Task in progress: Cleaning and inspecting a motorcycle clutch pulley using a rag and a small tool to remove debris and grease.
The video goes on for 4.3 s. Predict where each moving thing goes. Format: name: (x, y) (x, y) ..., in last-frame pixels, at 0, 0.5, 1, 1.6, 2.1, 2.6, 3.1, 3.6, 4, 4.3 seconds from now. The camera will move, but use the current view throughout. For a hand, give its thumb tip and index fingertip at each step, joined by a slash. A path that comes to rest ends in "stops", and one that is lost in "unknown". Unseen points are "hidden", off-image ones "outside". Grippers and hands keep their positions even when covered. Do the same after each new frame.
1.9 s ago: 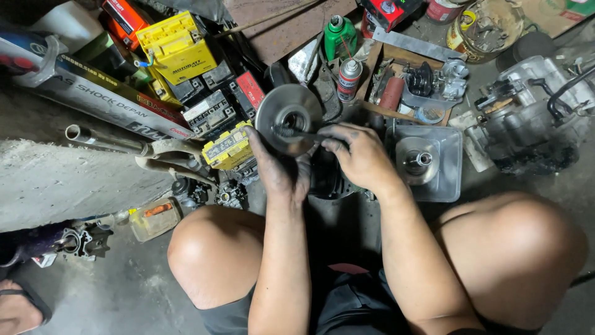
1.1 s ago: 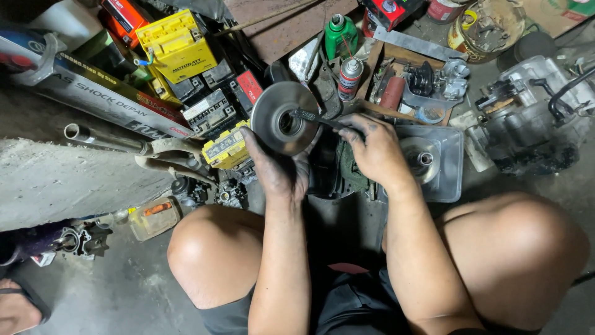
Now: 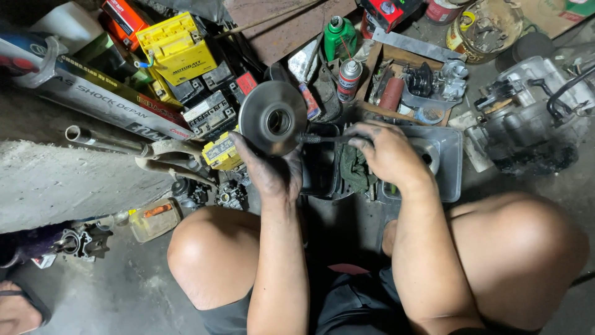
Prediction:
round metal clutch pulley: (273, 118) (291, 120) (308, 119) (304, 118) (305, 114) (304, 119) (288, 119) (294, 119) stops
small cleaning brush: (333, 139) (332, 125) (340, 141) (336, 138) (336, 132) (337, 144) (351, 136) (344, 133) (343, 131) (349, 131)
left hand: (229, 129)/(257, 113) (262, 130)/(282, 112) (288, 133)/(293, 107) (284, 127)/(287, 105) (289, 125)/(293, 101) (284, 128)/(288, 107) (268, 127)/(269, 107) (274, 129)/(280, 107) (273, 125)/(283, 105) (269, 126)/(279, 106)
right hand: (354, 141)/(347, 133) (347, 130)/(340, 128) (351, 148)/(348, 141) (351, 145)/(349, 140) (352, 145)/(348, 133) (353, 145)/(350, 152) (366, 145)/(368, 145) (346, 139)/(351, 126) (343, 138)/(345, 123) (361, 151)/(372, 149)

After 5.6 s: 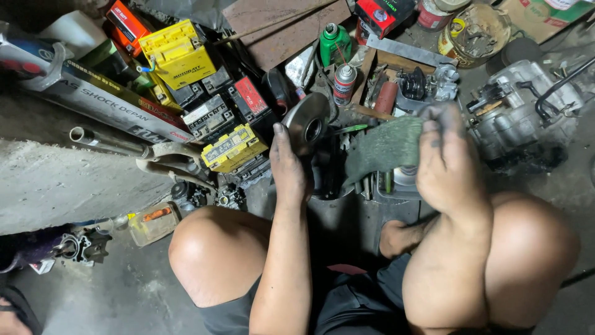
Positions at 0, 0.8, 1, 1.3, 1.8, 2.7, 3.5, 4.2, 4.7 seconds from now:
round metal clutch pulley: (308, 124) (310, 125) (316, 134) (317, 136) (323, 133) (325, 128) (356, 126) (359, 144) (332, 141)
dark green rag: (383, 147) (322, 116) (317, 121) (332, 106) (326, 126) (334, 136) (384, 116) (374, 126) (341, 141)
left hand: (281, 127)/(297, 121) (288, 124)/(306, 113) (299, 124)/(320, 109) (292, 131)/(321, 122) (301, 133)/(328, 121) (291, 142)/(320, 126) (337, 148)/(341, 113) (314, 133)/(339, 122) (295, 134)/(337, 123)
right hand: (433, 124)/(422, 118) (325, 133)/(324, 116) (331, 136)/(316, 124) (346, 121)/(332, 104) (335, 139)/(316, 135) (339, 145)/(309, 141) (342, 154)/(384, 88) (344, 172)/(369, 95) (328, 184)/(319, 161)

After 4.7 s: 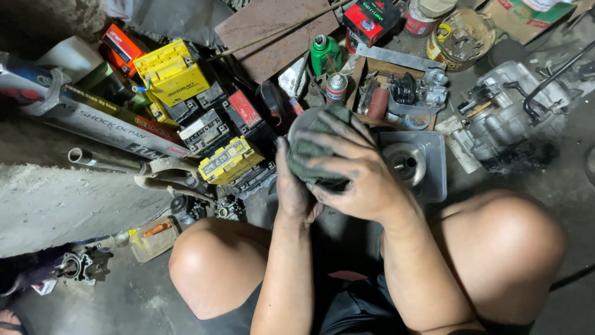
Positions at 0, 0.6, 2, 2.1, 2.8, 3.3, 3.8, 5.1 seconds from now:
round metal clutch pulley: (314, 147) (323, 170) (302, 144) (298, 141) (310, 153) (298, 135) (304, 148) (279, 133)
dark green rag: (321, 147) (324, 135) (333, 125) (333, 130) (334, 128) (335, 135) (337, 135) (289, 161)
left hand: (279, 142)/(318, 130) (322, 154)/(330, 152) (257, 126)/(291, 130) (250, 125)/(284, 124) (296, 134)/(307, 149) (248, 139)/(284, 134) (276, 135)/(295, 149) (219, 148)/(253, 129)
right hand: (313, 189)/(302, 167) (327, 141)/(320, 117) (331, 128)/(331, 115) (331, 125)/(328, 115) (336, 131)/(330, 130) (339, 128)/(329, 127) (342, 127)/(333, 124) (285, 171)/(278, 163)

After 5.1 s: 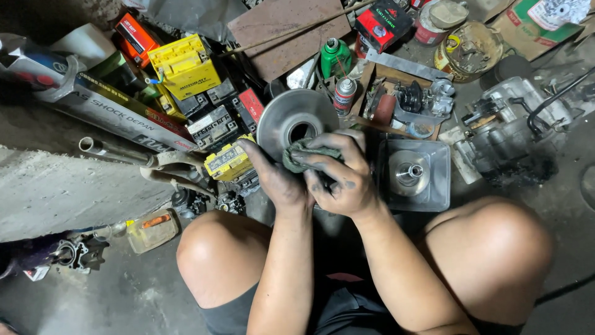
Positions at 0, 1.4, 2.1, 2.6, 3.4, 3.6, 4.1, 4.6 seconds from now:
round metal clutch pulley: (297, 128) (319, 134) (294, 144) (313, 154) (327, 177) (325, 182) (326, 171) (320, 160)
dark green rag: (307, 156) (362, 135) (316, 169) (356, 154) (349, 152) (339, 166) (351, 153) (355, 157)
left hand: (239, 139)/(273, 123) (268, 125)/(294, 115) (253, 135)/(281, 104) (271, 134)/(306, 118) (306, 143)/(336, 141) (314, 147)/(331, 149) (310, 139)/(330, 138) (281, 135)/(322, 121)
right hand: (302, 166)/(296, 158) (351, 138)/(360, 119) (319, 174)/(310, 162) (341, 160)/(343, 143) (348, 154)/(347, 157) (337, 163)/(336, 168) (346, 157)/(349, 147) (345, 164)/(346, 147)

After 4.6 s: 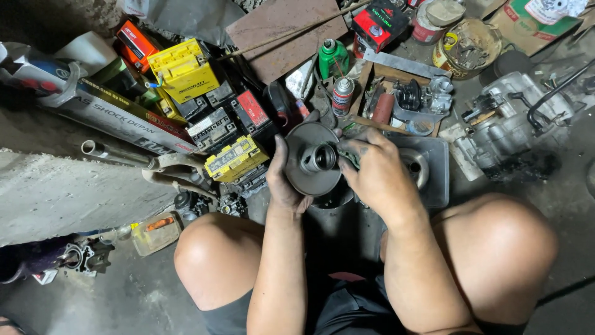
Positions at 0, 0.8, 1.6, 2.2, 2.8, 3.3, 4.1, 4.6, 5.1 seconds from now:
round metal clutch pulley: (314, 159) (317, 169) (301, 153) (307, 142) (300, 145) (294, 148) (304, 150) (326, 154) (329, 155)
dark green rag: (350, 155) (331, 145) (331, 185) (328, 169) (325, 170) (324, 164) (335, 145) (353, 149) (351, 167)
left hand: (274, 135)/(315, 120) (290, 156)/(313, 132) (257, 146)/(287, 107) (285, 147)/(299, 109) (278, 135)/(286, 112) (246, 137)/(286, 114) (269, 141)/(288, 104) (338, 181)/(338, 127) (337, 172)/(328, 114)
right hand: (340, 163)/(341, 146) (330, 140)/(332, 137) (326, 182)/(322, 173) (314, 159)/(313, 153) (308, 163)/(306, 159) (311, 156)/(317, 154) (339, 136)/(336, 132) (348, 141)/(347, 140) (338, 167)/(340, 165)

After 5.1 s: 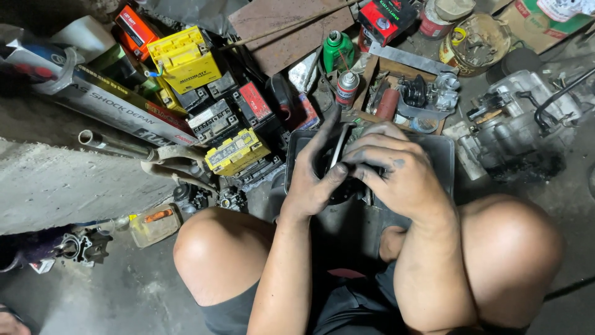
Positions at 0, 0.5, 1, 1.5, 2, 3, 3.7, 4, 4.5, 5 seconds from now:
round metal clutch pulley: (338, 153) (319, 149) (312, 144) (317, 147) (330, 148) (316, 156) (319, 164) (321, 160) stops
dark green rag: (361, 166) (346, 162) (340, 154) (344, 158) (354, 151) (342, 160) (341, 161) (359, 149) (350, 151) (361, 162)
left hand: (348, 171)/(338, 110) (315, 159)/(321, 104) (306, 149)/(311, 104) (315, 152)/(315, 105) (340, 174)/(326, 110) (302, 129)/(324, 124) (310, 124)/(327, 132) (305, 122)/(326, 129) (302, 132)/(325, 117) (294, 148)/(318, 107)
right hand: (348, 165)/(350, 163) (326, 173)/(333, 147) (320, 181)/(322, 133) (333, 174)/(325, 140) (336, 145)/(337, 144) (333, 179)/(327, 141) (337, 174)/(333, 141) (359, 141)/(355, 130) (340, 175)/(340, 137) (345, 183)/(351, 153)

